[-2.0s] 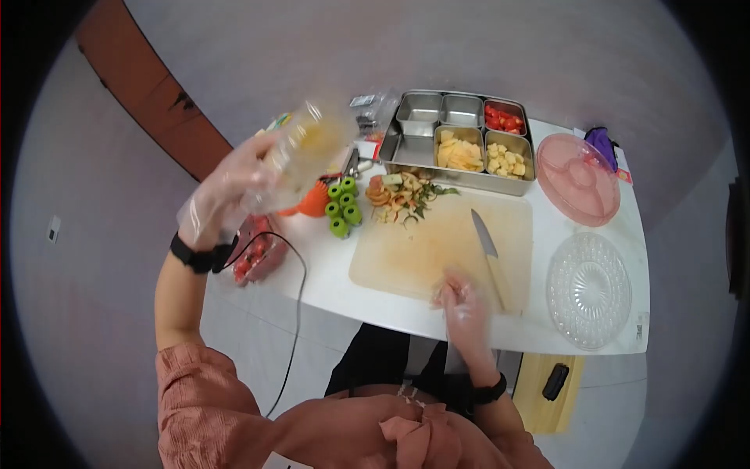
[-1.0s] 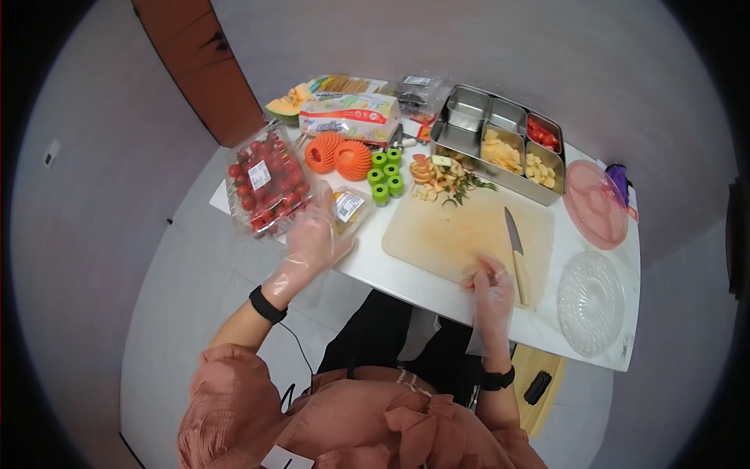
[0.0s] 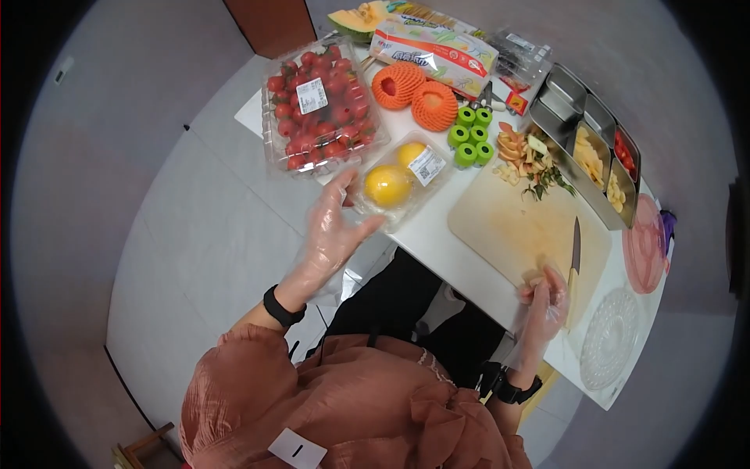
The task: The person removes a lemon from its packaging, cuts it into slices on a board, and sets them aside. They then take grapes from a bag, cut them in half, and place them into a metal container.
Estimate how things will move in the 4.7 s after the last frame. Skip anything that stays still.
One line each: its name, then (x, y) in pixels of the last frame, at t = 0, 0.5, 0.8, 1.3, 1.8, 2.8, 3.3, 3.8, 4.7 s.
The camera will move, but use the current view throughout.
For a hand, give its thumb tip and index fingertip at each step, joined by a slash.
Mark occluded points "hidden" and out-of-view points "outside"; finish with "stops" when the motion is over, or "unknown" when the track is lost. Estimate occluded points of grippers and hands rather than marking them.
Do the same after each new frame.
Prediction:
clear plastic lemon package: (402, 176) (405, 180) (410, 186) (413, 190) (406, 198) (298, 73) (311, 84) (311, 89) (339, 73)
yellow lemon in clear wrapper: (387, 185) (395, 197) (401, 201) (401, 203) (390, 205) (276, 87) (303, 92) (305, 100) hidden
yellow lemon: (414, 159) (413, 162) (418, 166) (422, 170) (418, 178) (300, 42) (306, 64) (305, 70) hidden
left hand: (379, 221)/(352, 170) (389, 233)/(367, 179) (394, 236)/(376, 181) (395, 239)/(383, 182) (384, 234)/(374, 187) (271, 118)/(260, 83) (310, 106)/(294, 86) (307, 121)/(270, 95) (534, 66)/(528, 41)
right hand: (542, 281)/(545, 267) (543, 280)/(545, 268) (543, 280)/(544, 268) (541, 279)/(541, 267) (500, 276)/(501, 262) (486, 276)/(481, 265) (486, 280)/(482, 267) (486, 279)/(482, 267) (524, 287)/(518, 277)

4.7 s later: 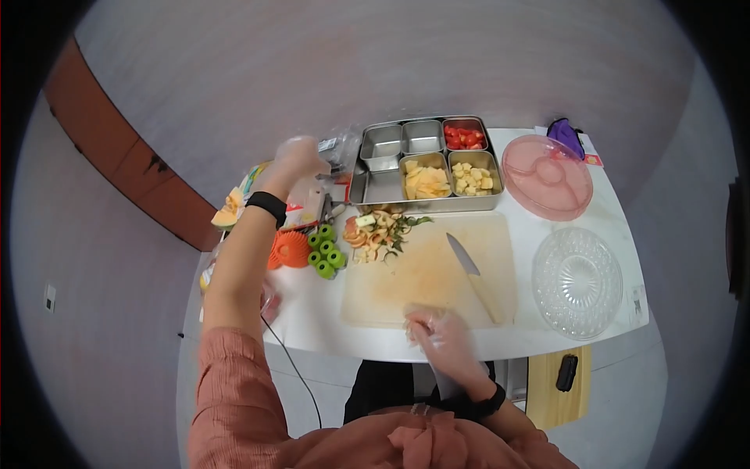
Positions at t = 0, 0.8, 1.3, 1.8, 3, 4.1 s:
clear plastic lemon package: (209, 279) (209, 279) (214, 291) (217, 283) (327, 334) (363, 322)
yellow lemon in clear wrapper: hidden (212, 298) (217, 300) (215, 288) (317, 354) (360, 345)
yellow lemon: hidden (202, 280) (205, 281) (206, 272) (327, 317) (357, 307)
left hand: (324, 167)/(313, 150) (192, 261)/(179, 238) (209, 281)/(199, 283) (237, 291)/(199, 271) (314, 357)/(314, 296) (357, 364)/(327, 304)
right hand: (415, 327)/(410, 322) (429, 323)/(420, 314) (410, 329)/(401, 321) (387, 345)/(377, 338) (377, 349)/(368, 332) (381, 335)/(385, 299)

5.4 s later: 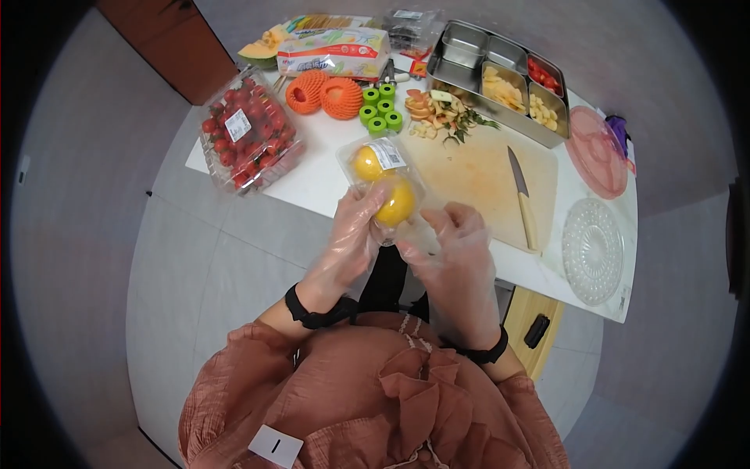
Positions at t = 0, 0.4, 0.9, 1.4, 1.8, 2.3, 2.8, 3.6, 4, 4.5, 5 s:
clear plastic lemon package: (384, 184) (379, 180) (382, 174) (387, 171) (385, 172) (371, 174) (376, 183) (383, 186) (380, 179) (377, 187) (370, 185)
yellow lemon in clear wrapper: (393, 200) (393, 194) (399, 192) (404, 189) (403, 189) (389, 189) (389, 194) (391, 204) (392, 196) (385, 203) (380, 197)
yellow lemon: (371, 163) (362, 161) (362, 162) (369, 158) (362, 166) (354, 164) (366, 161) (376, 164) (368, 159) (366, 164) (361, 164)
left hand: (383, 190)/(399, 180) (388, 184)/(386, 165) (404, 195)/(374, 169) (412, 192)/(389, 161) (414, 195)/(386, 164) (394, 192)/(373, 165) (391, 185)/(388, 171) (395, 188)/(395, 171) (396, 189)/(382, 169) (389, 196)/(377, 172) (371, 181)/(370, 167)
right hand: (402, 245)/(429, 211) (391, 242)/(413, 221) (401, 228)/(412, 225) (408, 223)/(420, 215) (414, 220)/(425, 214) (409, 218)/(414, 207) (415, 212)/(409, 197) (408, 230)/(409, 209) (416, 211)/(420, 177) (419, 220)/(416, 216) (403, 209)/(408, 202)

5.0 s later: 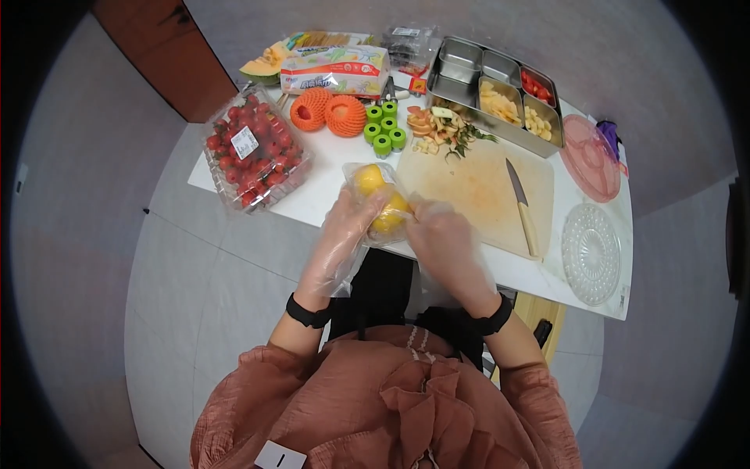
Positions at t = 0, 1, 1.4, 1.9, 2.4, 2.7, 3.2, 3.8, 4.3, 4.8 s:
clear plastic lemon package: (380, 200) (370, 199) stops
yellow lemon in clear wrapper: (389, 212) (379, 215) (377, 217) (370, 217) (371, 215) (369, 215) (365, 217) (371, 222) stops
yellow lemon: (370, 181) (358, 186) (357, 185) (355, 185) (355, 183) (356, 183) (354, 184) (355, 186) (363, 185) (362, 181)
left hand: (381, 197)/(377, 183) (384, 231)/(376, 196) (379, 231)/(379, 197) (372, 238)/(373, 199) (379, 224)/(373, 195) (379, 223)/(374, 196) (370, 235)/(365, 185) (367, 226)/(345, 180) (364, 228)/(350, 186) (295, 214)/(330, 168)
right hand: (412, 223)/(416, 217) (407, 221)/(404, 215) (408, 208)/(403, 206) (388, 218)/(389, 217) (388, 219)/(397, 216) (391, 205)/(399, 207) (393, 201)/(399, 201) (380, 215)/(345, 203) (385, 221)/(344, 224) (375, 235)/(349, 213)

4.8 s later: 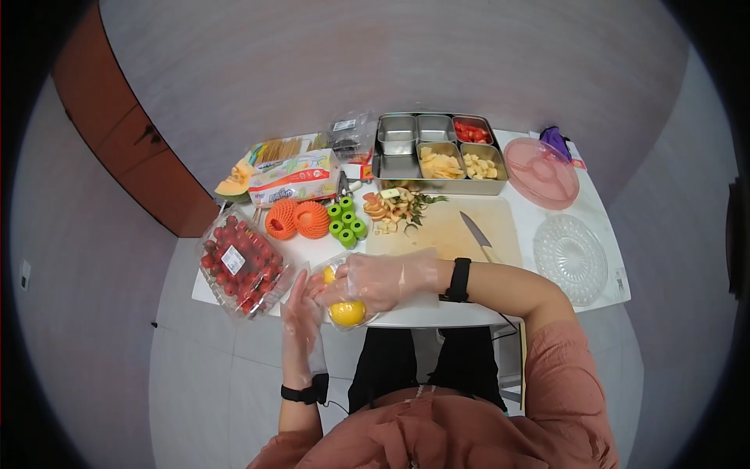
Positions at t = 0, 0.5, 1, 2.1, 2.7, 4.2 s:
clear plastic lemon package: (342, 288) (338, 288) (336, 287) (333, 293) (329, 288) (213, 248)
yellow lemon in clear wrapper: (347, 308) (344, 306) (341, 308) (409, 243) (449, 249) (453, 259)
yellow lemon: (334, 274) (331, 274) (329, 274) (320, 278) (315, 273) (201, 236)
left hand: (284, 313)/(307, 269) (309, 323)/(313, 310) (329, 321)/(331, 309) (325, 330)/(319, 312) (323, 321)/(315, 306) (203, 285)/(209, 272)
right hand: (357, 316)/(330, 303) (362, 323)/(327, 300) (357, 327)/(331, 300) (427, 236)/(398, 232) (466, 248)/(443, 239) (471, 259)/(450, 249)

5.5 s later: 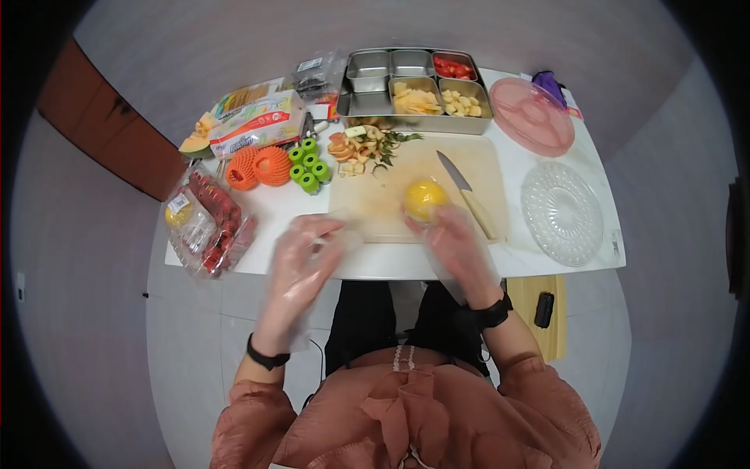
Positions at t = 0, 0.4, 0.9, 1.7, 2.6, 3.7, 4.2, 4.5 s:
yellow lemon in clear wrapper: (425, 200) (426, 188) (393, 182) (394, 199) (390, 209) (383, 208) (375, 219) (376, 218)
left hand: (339, 249)/(340, 223) (409, 217)/(409, 170) (398, 213)/(391, 153) (406, 220)/(401, 180) (378, 211)/(393, 181) (366, 209)/(384, 191) (342, 215)/(371, 197) (352, 218)/(372, 201)
right hand: (442, 208)/(422, 190) (411, 217)/(438, 156) (425, 206)/(434, 155) (417, 187)/(420, 185) (428, 190)/(423, 194) (418, 207)/(409, 206) (414, 196)/(405, 210) (420, 195)/(407, 201)

